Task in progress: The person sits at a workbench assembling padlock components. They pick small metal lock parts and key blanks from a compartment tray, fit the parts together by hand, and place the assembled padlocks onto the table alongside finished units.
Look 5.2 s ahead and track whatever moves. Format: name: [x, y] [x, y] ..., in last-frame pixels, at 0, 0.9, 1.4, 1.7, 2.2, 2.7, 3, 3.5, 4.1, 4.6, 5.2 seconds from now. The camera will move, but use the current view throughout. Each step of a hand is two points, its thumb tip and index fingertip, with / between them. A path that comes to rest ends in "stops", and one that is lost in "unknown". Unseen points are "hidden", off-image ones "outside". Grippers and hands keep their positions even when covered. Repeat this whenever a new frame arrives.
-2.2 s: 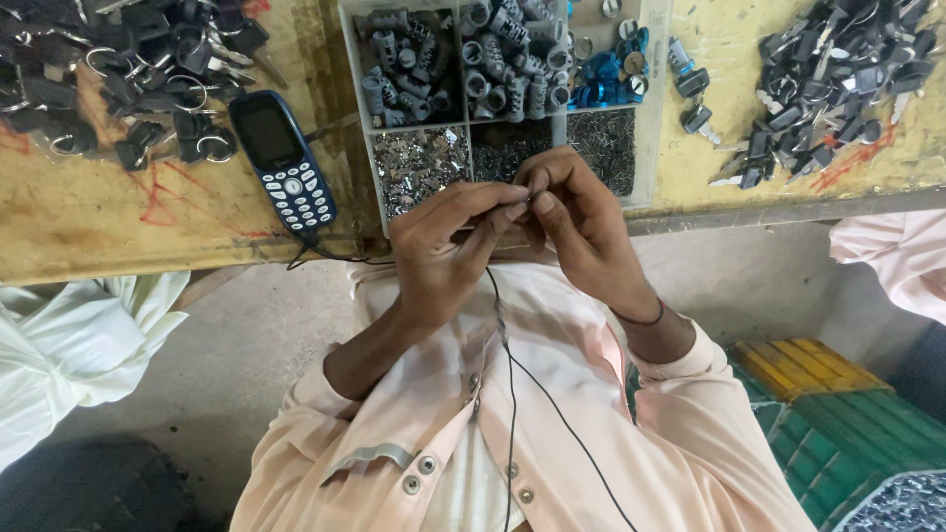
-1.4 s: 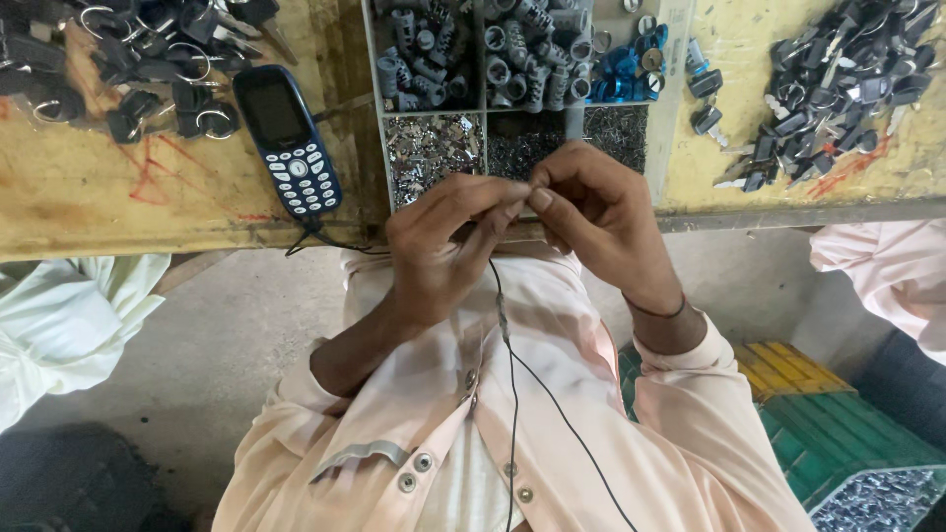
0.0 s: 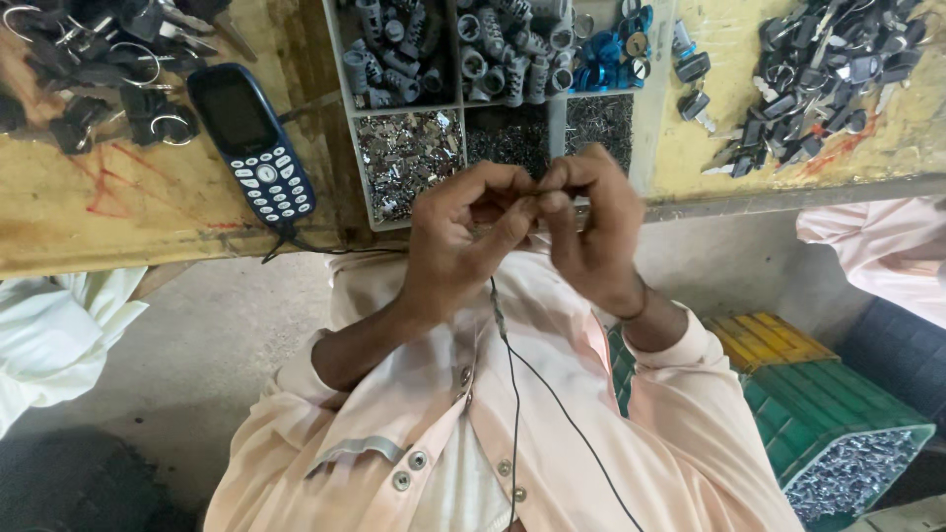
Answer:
small metal lock plate: [535, 194] [528, 208] [515, 218] [533, 223] [524, 209] hidden hidden hidden hidden hidden hidden
grey lock cylinder: [562, 78] [562, 78] [562, 78] [541, 192] [531, 213] [519, 217] [524, 223] [532, 205] [534, 215] [535, 223] hidden
blue lock cap: hidden hidden hidden hidden hidden hidden [642, 65] [564, 190] [557, 207] [551, 223] hidden
black-headed key: [695, 108] [695, 108] [695, 108] [695, 108] [695, 108] [695, 108] [695, 108] [695, 108] [695, 108] [689, 104] [538, 214]
black key with blue-capped cylinder: [690, 61] [690, 61] [690, 61] [690, 61] [690, 61] [690, 61] [690, 61] [690, 61] [690, 61] [690, 61] [571, 175]
left hand: [530, 206]/[531, 190] [516, 212]/[515, 199] [506, 226]/[514, 217] [520, 222]/[526, 215] [521, 222]/[508, 221] [513, 221]/[515, 197] [518, 227]/[519, 213] [509, 228]/[526, 211] [510, 247]/[514, 213] [536, 225]/[551, 200] [543, 227]/[546, 188]
right hand: [574, 174]/[577, 176] [537, 205]/[553, 195] [570, 125]/[580, 107] [557, 189]/[563, 160] [568, 219]/[541, 193] [568, 153]/[565, 121] [645, 45]/[652, 43] [580, 208]/[571, 180] [533, 218]/[548, 188] [697, 117]/[719, 97] [554, 236]/[580, 197]

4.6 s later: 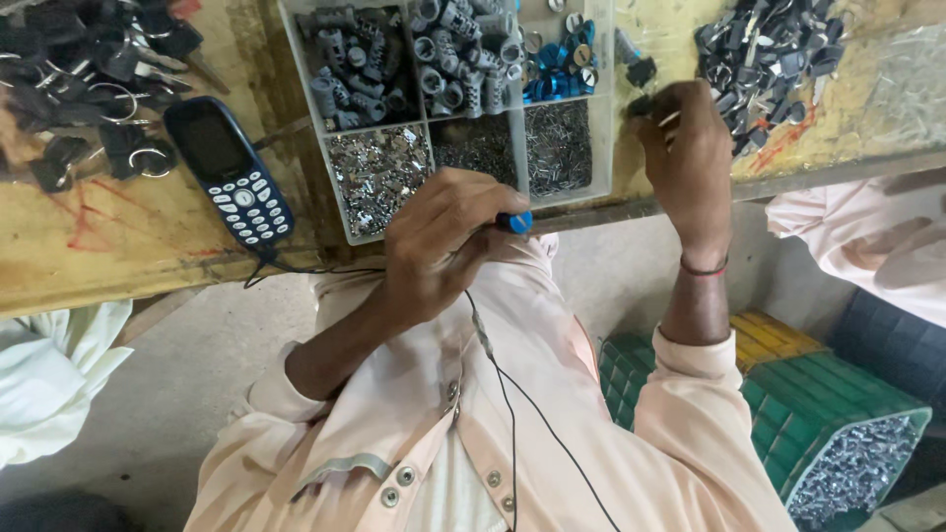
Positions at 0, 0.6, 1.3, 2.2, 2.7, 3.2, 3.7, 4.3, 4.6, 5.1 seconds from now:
black-headed key: [641, 108] [508, 217] hidden hidden hidden hidden hidden hidden hidden hidden
black key with blue-capped cylinder: [637, 65] [537, 179] hidden hidden hidden hidden hidden hidden hidden hidden
small metal lock plate: hidden hidden hidden [472, 195] [446, 187] [466, 191] [482, 190] [484, 214] [478, 210] [483, 219]
tiny dark metal pin: hidden hidden hidden hidden hidden [488, 186] [487, 186] [488, 211] hidden hidden
left hand: [508, 228]/[517, 200] [514, 229]/[512, 190] [408, 194]/[391, 197] [468, 196]/[469, 178] [440, 193]/[440, 178] [459, 201]/[457, 182] [470, 200]/[478, 183] [475, 216]/[472, 198] [481, 217]/[475, 204] [480, 227]/[475, 217]
right hand: [651, 119]/[669, 99] [528, 240]/[547, 199] [484, 187]/[486, 167] [513, 159]/[510, 163] [470, 182]/[483, 169] [500, 193]/[502, 179] [504, 198]/[504, 186] [492, 215]/[503, 185] [544, 166]/[552, 156] [560, 163]/[562, 151]

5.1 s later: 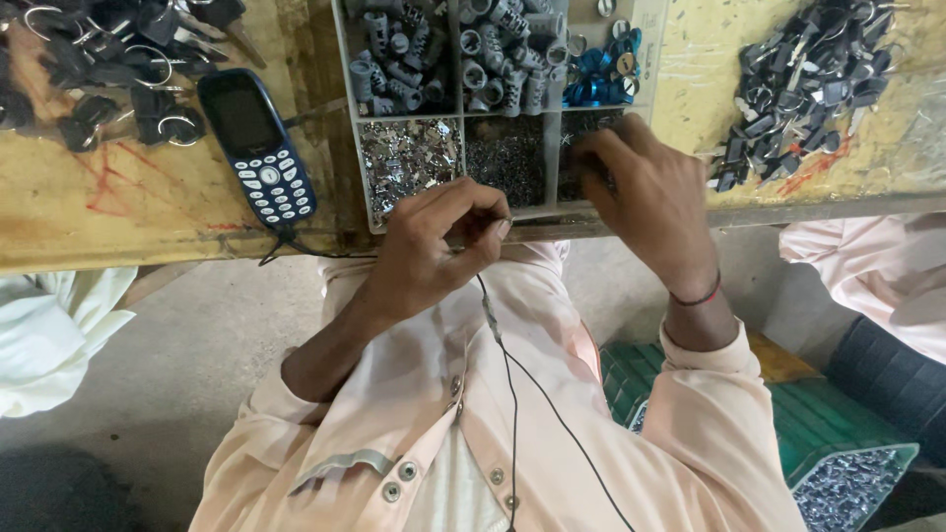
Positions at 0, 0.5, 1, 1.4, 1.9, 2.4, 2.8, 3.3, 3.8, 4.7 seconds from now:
small metal lock plate: [507, 220] [522, 224] [524, 221] [530, 218] [529, 245] [521, 270] [507, 230] [521, 222] [519, 221] hidden
tiny wire spring: hidden hidden hidden [607, 191] [536, 239] [526, 266] hidden hidden hidden hidden
grey lock cylinder: hidden hidden hidden hidden [557, 53] [557, 53] [557, 53] [537, 222] [532, 228] [522, 230]
left hand: [503, 228]/[499, 217] [517, 232]/[513, 224] [518, 229]/[513, 220] [525, 226]/[521, 215] [519, 250]/[520, 236] [516, 278]/[523, 267] [497, 231]/[504, 230] [509, 226]/[519, 223] [513, 233]/[506, 229] [509, 244]/[516, 231]
right hand: [587, 170]/[591, 158] [613, 153]/[616, 145] [594, 156]/[605, 146] [592, 195]/[591, 192] [541, 259]/[545, 244] [533, 272]/[539, 265] [594, 113]/[596, 107] [548, 223]/[551, 198] [547, 220]/[537, 207] [618, 19]/[630, 12]

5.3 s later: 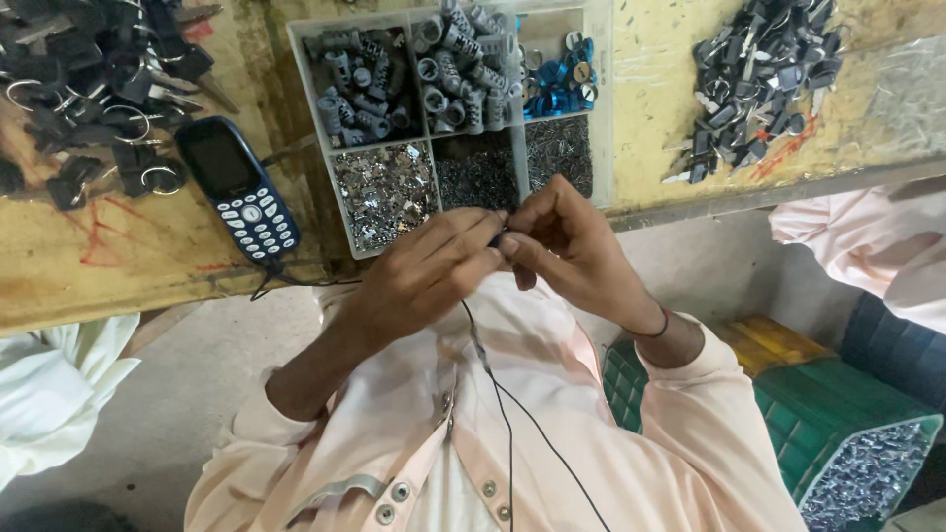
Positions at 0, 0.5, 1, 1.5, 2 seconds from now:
grey lock cylinder: [498, 236] [472, 223] [478, 223] hidden hidden
blue lock cap: [503, 235] [486, 222] [490, 224] [502, 231] [627, 153]
black-headed key: hidden hidden hidden [569, 234] [623, 170]
left hand: [491, 270]/[490, 247] [474, 231]/[481, 206] [483, 233]/[489, 206] [491, 245]/[501, 211] [484, 248]/[478, 191]

